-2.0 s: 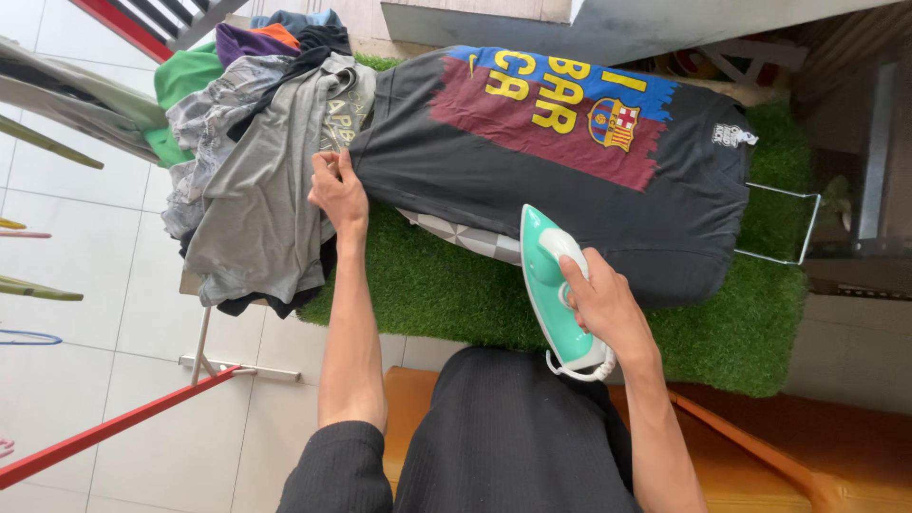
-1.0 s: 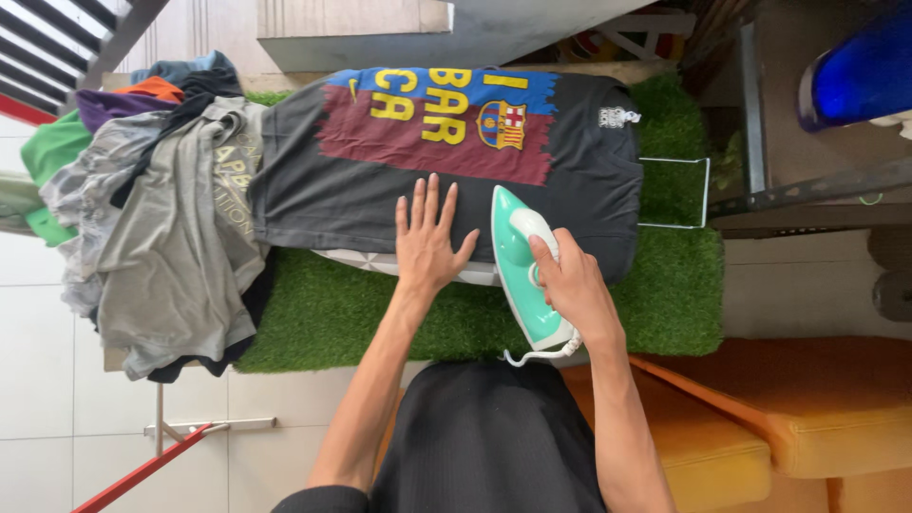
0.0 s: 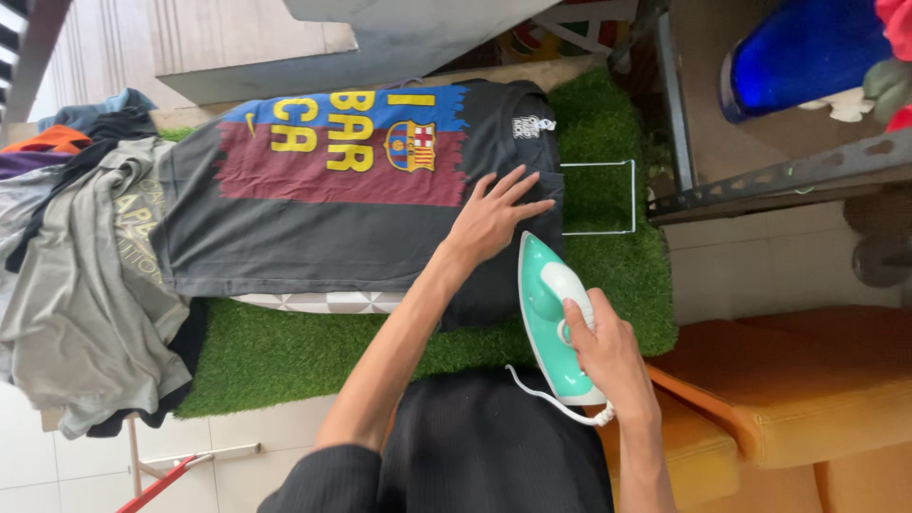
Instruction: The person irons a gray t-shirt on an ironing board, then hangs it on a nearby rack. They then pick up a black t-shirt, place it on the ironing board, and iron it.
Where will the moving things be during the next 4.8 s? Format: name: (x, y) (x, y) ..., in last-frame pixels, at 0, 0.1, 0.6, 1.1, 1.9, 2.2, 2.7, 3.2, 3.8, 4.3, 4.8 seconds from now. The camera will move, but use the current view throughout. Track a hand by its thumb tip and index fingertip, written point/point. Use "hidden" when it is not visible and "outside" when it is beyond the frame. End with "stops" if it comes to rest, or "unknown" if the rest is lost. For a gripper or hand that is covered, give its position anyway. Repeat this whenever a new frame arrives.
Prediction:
teal and white iron: (559, 319) (561, 318) (562, 308) (577, 277) (561, 297) (571, 259) (576, 289) (578, 251) (586, 257) (582, 291) (573, 276)
left hand: (508, 220)/(548, 203) (528, 210)/(561, 202) (563, 182)/(561, 171) (516, 234)/(518, 195) (532, 200)/(555, 173) (522, 217)/(533, 181) (525, 218)/(541, 187) (520, 219)/(528, 183) (520, 224)/(532, 190) (517, 225)/(519, 186) (511, 225)/(530, 194)
right hand: (565, 302)/(574, 321) (567, 302)/(578, 321) (569, 298)/(582, 319) (590, 250)/(595, 268) (580, 269)/(565, 287) (603, 223)/(588, 241) (615, 263)/(599, 278) (619, 213)/(601, 230) (627, 214)/(612, 230) (603, 261)/(587, 269) (594, 225)/(576, 245)

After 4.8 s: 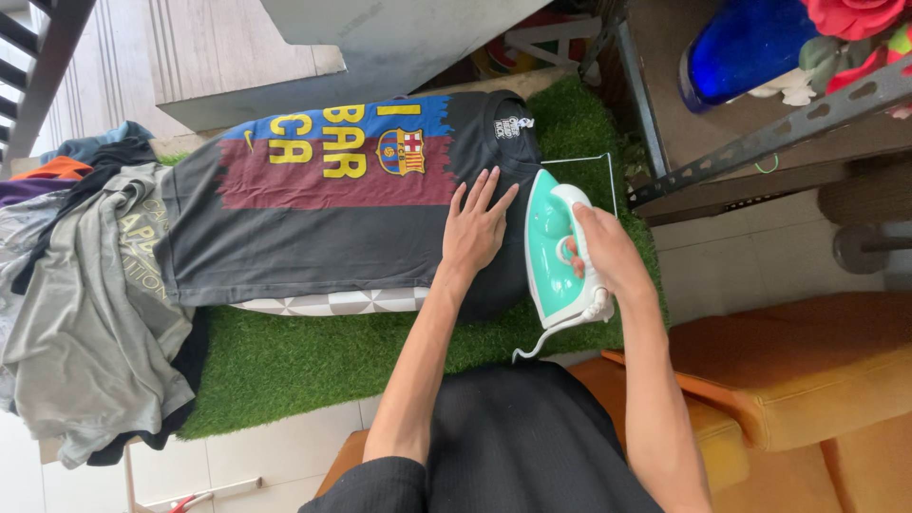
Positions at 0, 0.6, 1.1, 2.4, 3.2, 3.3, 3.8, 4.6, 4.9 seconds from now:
teal and white iron: (563, 254) (547, 271) (523, 296) (510, 213) (472, 247) (478, 229) (439, 263) (429, 272) (398, 270)
left hand: (500, 216)/(516, 184) (491, 209)/(490, 174) (415, 205)/(404, 171) (420, 212)/(404, 175) (412, 225)/(394, 183) (407, 244)/(387, 199) (382, 290)/(354, 240) (344, 300)/(321, 252) (336, 295)/(317, 252)
right hand: (577, 203)/(563, 225) (554, 229)/(544, 242) (522, 267)/(517, 284) (488, 176)/(513, 178) (463, 224)/(489, 223) (467, 197)/(493, 202) (427, 238)/(454, 245) (422, 255)/(446, 257) (384, 266)/(410, 256)

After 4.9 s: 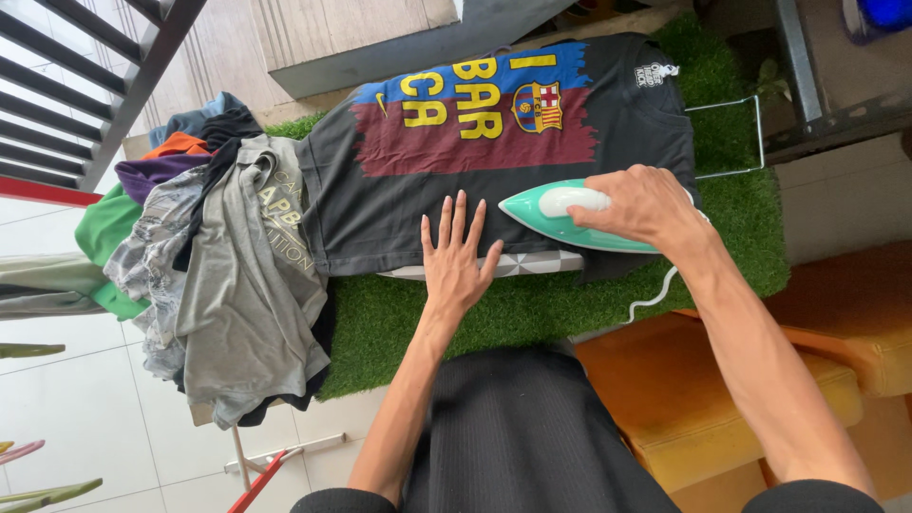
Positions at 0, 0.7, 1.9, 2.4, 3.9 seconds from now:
teal and white iron: (584, 217) (634, 223) (668, 211) (603, 210) (571, 216)
black Barca t-shirt: (496, 161) (496, 161) (512, 157) (512, 155) (527, 159)
left hand: (500, 246)/(480, 202) (498, 260)/(495, 250) (618, 277)/(592, 269) (626, 268)/(612, 280) (536, 274)/(536, 282)
right hand: (575, 212)/(592, 202) (627, 222)/(640, 206) (659, 201)/(672, 194) (584, 200)/(605, 188) (556, 209)/(577, 190)

